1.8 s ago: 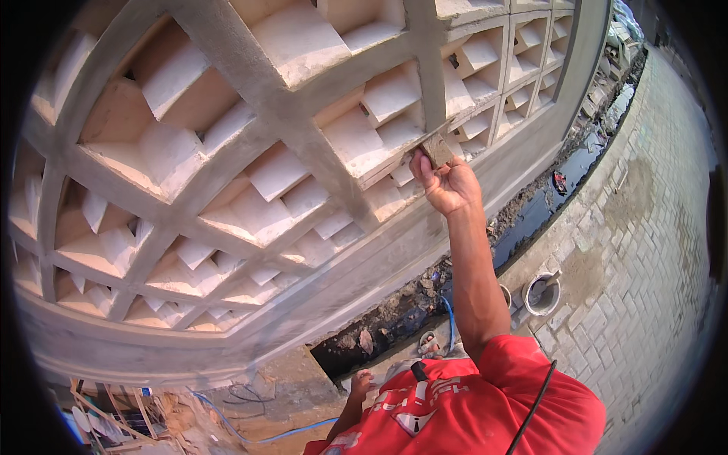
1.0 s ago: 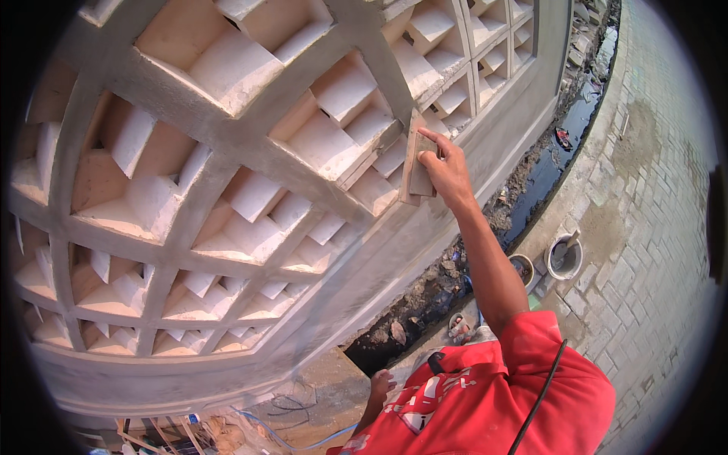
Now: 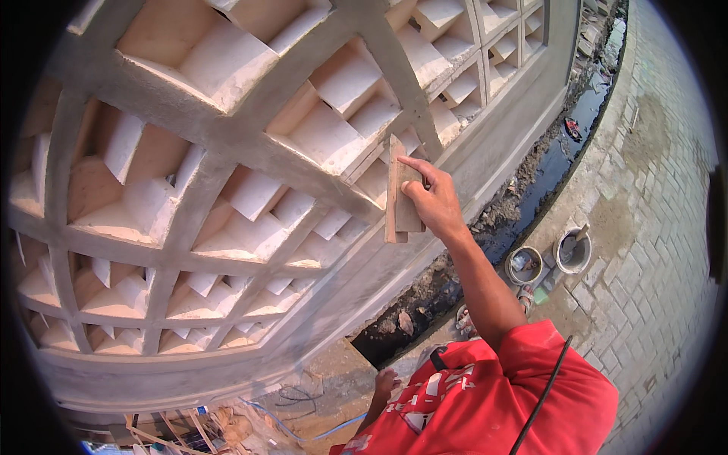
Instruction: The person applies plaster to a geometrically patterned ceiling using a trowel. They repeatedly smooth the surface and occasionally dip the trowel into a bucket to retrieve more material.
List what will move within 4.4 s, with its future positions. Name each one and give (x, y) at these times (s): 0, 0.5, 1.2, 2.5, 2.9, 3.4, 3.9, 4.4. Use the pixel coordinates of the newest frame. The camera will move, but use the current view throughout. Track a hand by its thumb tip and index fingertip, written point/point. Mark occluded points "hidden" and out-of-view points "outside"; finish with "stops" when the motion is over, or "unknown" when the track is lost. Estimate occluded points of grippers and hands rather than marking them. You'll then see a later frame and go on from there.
wooden plastering trowel: (399, 191) (404, 185) (440, 189) (432, 165) (362, 206) (356, 218) (371, 205) (408, 166)
right hand: (410, 187)/(403, 160) (415, 178)/(410, 152) (454, 175)/(434, 163) (440, 158)/(434, 134) (374, 200)/(372, 174) (367, 212)/(364, 187) (381, 201)/(381, 174) (419, 163)/(421, 139)

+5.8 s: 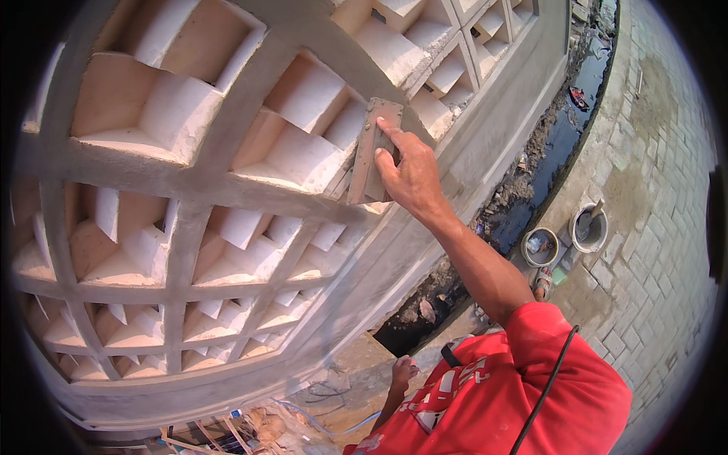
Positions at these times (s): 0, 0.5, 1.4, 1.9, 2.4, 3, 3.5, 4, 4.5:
wooden plastering trowel: (374, 152) (379, 167) (389, 177) (385, 173) (369, 167) (359, 240) (458, 150) (425, 148) (419, 139)
left hand: (408, 359)/(408, 356) (411, 361)/(412, 358) (412, 363)/(412, 362) (408, 361)/(408, 358) (412, 367)/(412, 365) (418, 363)/(418, 361) (427, 365)/(426, 362) (428, 369)/(427, 366) (447, 373)/(445, 371)
right hand: (387, 154)/(385, 126) (389, 161)/(386, 129) (402, 174)/(401, 146) (397, 171)/(398, 143) (384, 166)/(384, 137) (367, 233)/(357, 207) (473, 140)/(458, 114) (441, 159)/(419, 133) (434, 155)/(417, 127)

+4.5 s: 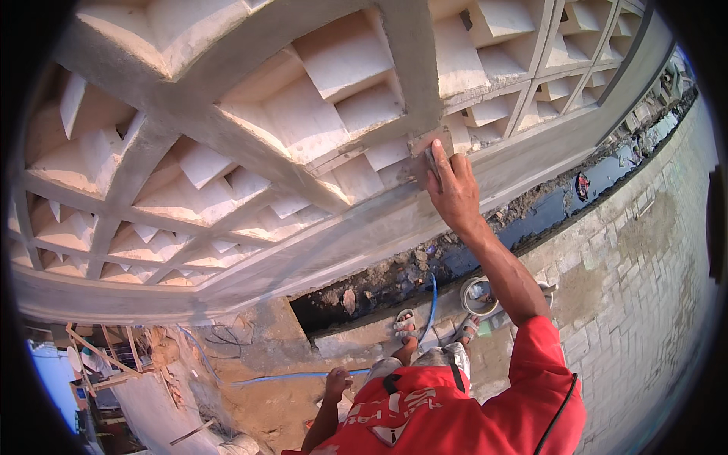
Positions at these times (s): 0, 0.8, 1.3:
wooden plastering trowel: (430, 156) (468, 204) (470, 174)
right hand: (435, 177)/(435, 144) (481, 200)/(468, 192) (481, 172)/(464, 163)

